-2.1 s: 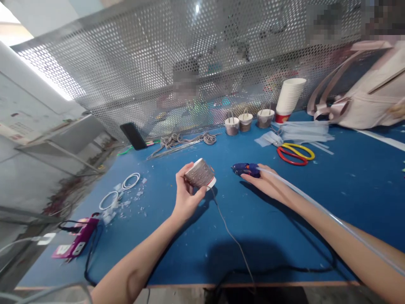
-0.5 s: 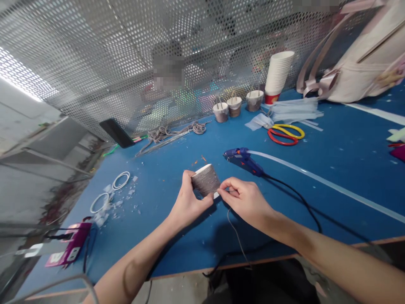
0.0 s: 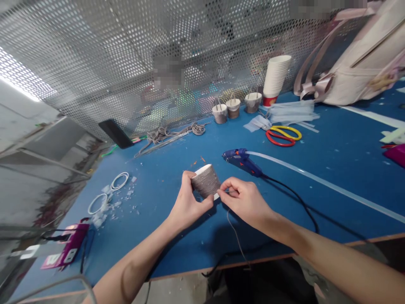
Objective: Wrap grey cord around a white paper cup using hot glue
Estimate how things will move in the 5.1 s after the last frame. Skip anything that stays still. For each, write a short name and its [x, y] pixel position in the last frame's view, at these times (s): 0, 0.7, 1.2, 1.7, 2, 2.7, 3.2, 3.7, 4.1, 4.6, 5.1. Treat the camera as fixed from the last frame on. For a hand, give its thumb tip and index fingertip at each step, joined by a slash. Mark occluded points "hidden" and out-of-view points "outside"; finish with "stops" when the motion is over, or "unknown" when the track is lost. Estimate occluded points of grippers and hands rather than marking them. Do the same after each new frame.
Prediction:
cord-wrapped paper cup: [206, 182] [205, 181] [204, 183] [204, 183] [206, 179] [208, 178] [210, 179] [210, 180] [207, 179] [198, 167] [200, 165]
grey cord: [232, 227] [235, 228] [237, 227] [237, 228] [237, 228] [237, 229] [237, 228] [237, 227] [238, 229] [228, 219] [225, 217]
left hand: [210, 194]/[199, 183] [209, 192]/[197, 183] [203, 187]/[194, 184] [202, 187]/[196, 180] [204, 185]/[197, 166] [211, 190]/[198, 169] [215, 193]/[204, 175] [218, 193]/[205, 181] [215, 190]/[201, 180] [203, 176]/[190, 172] [209, 174]/[194, 171]
right hand: [220, 191]/[222, 195] [220, 191]/[221, 195] [220, 191]/[221, 196] [216, 192]/[222, 195] [216, 192]/[222, 195] [220, 194]/[221, 197] [219, 189]/[222, 194] [219, 186]/[221, 191] [220, 187]/[221, 192] [265, 184]/[260, 185] [237, 163]/[234, 161]

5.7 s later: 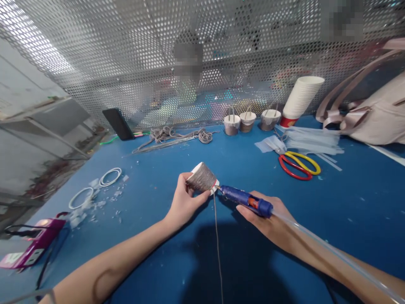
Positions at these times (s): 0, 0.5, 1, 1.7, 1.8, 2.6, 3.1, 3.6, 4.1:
blue hot glue gun: [246, 199] [241, 204] [241, 207] [242, 207] [242, 207] [248, 199] [246, 205] [251, 199] [250, 204]
grey cord: [218, 241] [217, 243] [216, 243] [217, 244] [216, 244] [215, 246] stops
left hand: [212, 191]/[198, 180] [210, 192]/[196, 182] [210, 192]/[197, 182] [211, 193]/[197, 182] [211, 193]/[197, 182] [210, 195]/[197, 181] [210, 196]/[197, 180] [208, 198]/[195, 182] [207, 198]/[193, 184]
right hand: [239, 205]/[246, 213] [236, 210]/[240, 212] [237, 211]/[241, 214] [237, 211]/[243, 216] [236, 212]/[242, 216] [240, 205]/[254, 216] stops

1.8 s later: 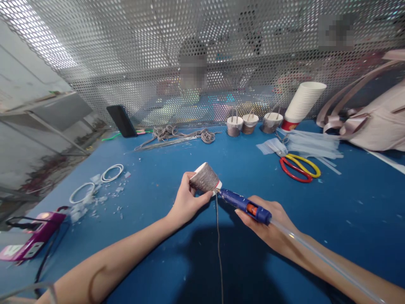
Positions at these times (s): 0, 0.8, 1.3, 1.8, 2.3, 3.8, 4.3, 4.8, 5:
cord-wrapped paper cup: [206, 178] [206, 180] [205, 179] [205, 180] [205, 180] [204, 180] [210, 186] [211, 190] [212, 192]
blue hot glue gun: [245, 205] [251, 197] [250, 203] [254, 197] [253, 202] hidden [251, 173] stops
grey cord: [218, 241] [217, 243] [218, 244] [217, 245] [218, 246] [219, 251] [223, 268] [227, 276] [224, 268]
left hand: [214, 192]/[200, 180] [213, 193]/[200, 179] [212, 194]/[200, 178] [211, 195]/[198, 180] [210, 196]/[196, 182] [211, 194]/[199, 181] [216, 201]/[204, 187] [214, 206]/[203, 195] [215, 207]/[203, 197]
right hand: [239, 210]/[244, 215] [242, 203]/[256, 215] [242, 206]/[258, 218] [245, 204]/[258, 216] [246, 204]/[257, 217] unknown

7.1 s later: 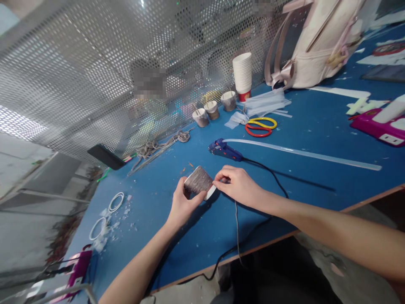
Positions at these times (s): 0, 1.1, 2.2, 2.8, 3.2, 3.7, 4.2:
cord-wrapped paper cup: [199, 182] [199, 183] [202, 176] [200, 179] [200, 180] [203, 179] [188, 176]
grey cord: [237, 224] [237, 224] [231, 222] [231, 223] [231, 223] [232, 222] [227, 203]
left hand: [204, 191]/[195, 186] [206, 192]/[195, 187] [205, 190]/[192, 168] [209, 191]/[194, 175] [208, 192]/[194, 179] [206, 186]/[198, 176] [193, 186]/[190, 179]
right hand: [216, 182]/[216, 186] [214, 183]/[215, 186] [214, 181]/[216, 186] [213, 185]/[214, 191] [213, 184]/[215, 190] [213, 180]/[217, 184] [215, 168]/[220, 172]

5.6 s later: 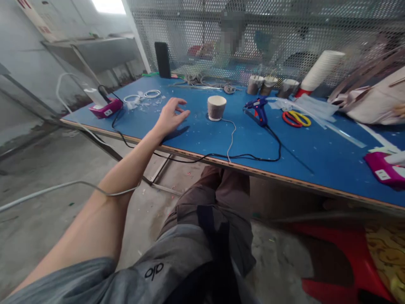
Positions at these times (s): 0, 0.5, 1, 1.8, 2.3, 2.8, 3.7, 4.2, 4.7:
cord-wrapped paper cup: [216, 108] [216, 108] [216, 108] [216, 108] [216, 108] [216, 108] [214, 105] [210, 106] [209, 99]
blue hot glue gun: [258, 108] [258, 108] [258, 108] [258, 108] [258, 108] [258, 108] [258, 108] [254, 105] [249, 102]
grey cord: [232, 136] [232, 136] [232, 136] [232, 136] [232, 136] [232, 136] [232, 136] [227, 140] [223, 137]
left hand: [188, 113]/[187, 105] [187, 111]/[186, 105] [186, 106]/[184, 102] [190, 118]/[190, 115] [207, 112]/[212, 98] [195, 120]/[205, 113] [209, 107]/[213, 102] [208, 109]/[214, 106] [208, 99]/[206, 99]

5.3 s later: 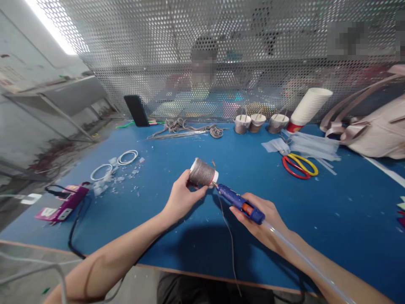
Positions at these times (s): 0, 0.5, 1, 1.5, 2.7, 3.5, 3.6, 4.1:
cord-wrapped paper cup: [203, 174] [209, 183] [199, 171] [202, 172] [203, 173] [205, 174] stops
blue hot glue gun: [240, 203] [242, 187] [244, 192] [239, 198] [238, 199] [243, 195] [246, 193] [250, 188]
left hand: [207, 186]/[201, 181] [217, 190]/[210, 183] [208, 180]/[200, 173] [207, 182]/[200, 179] [209, 184]/[203, 179] [210, 186]/[205, 180] stops
right hand: [233, 208]/[238, 211] [228, 196]/[232, 191] [232, 199]/[234, 201] [231, 203]/[237, 211] [230, 202]/[237, 211] [234, 198]/[242, 207] [236, 196]/[245, 208] [240, 193]/[253, 208]

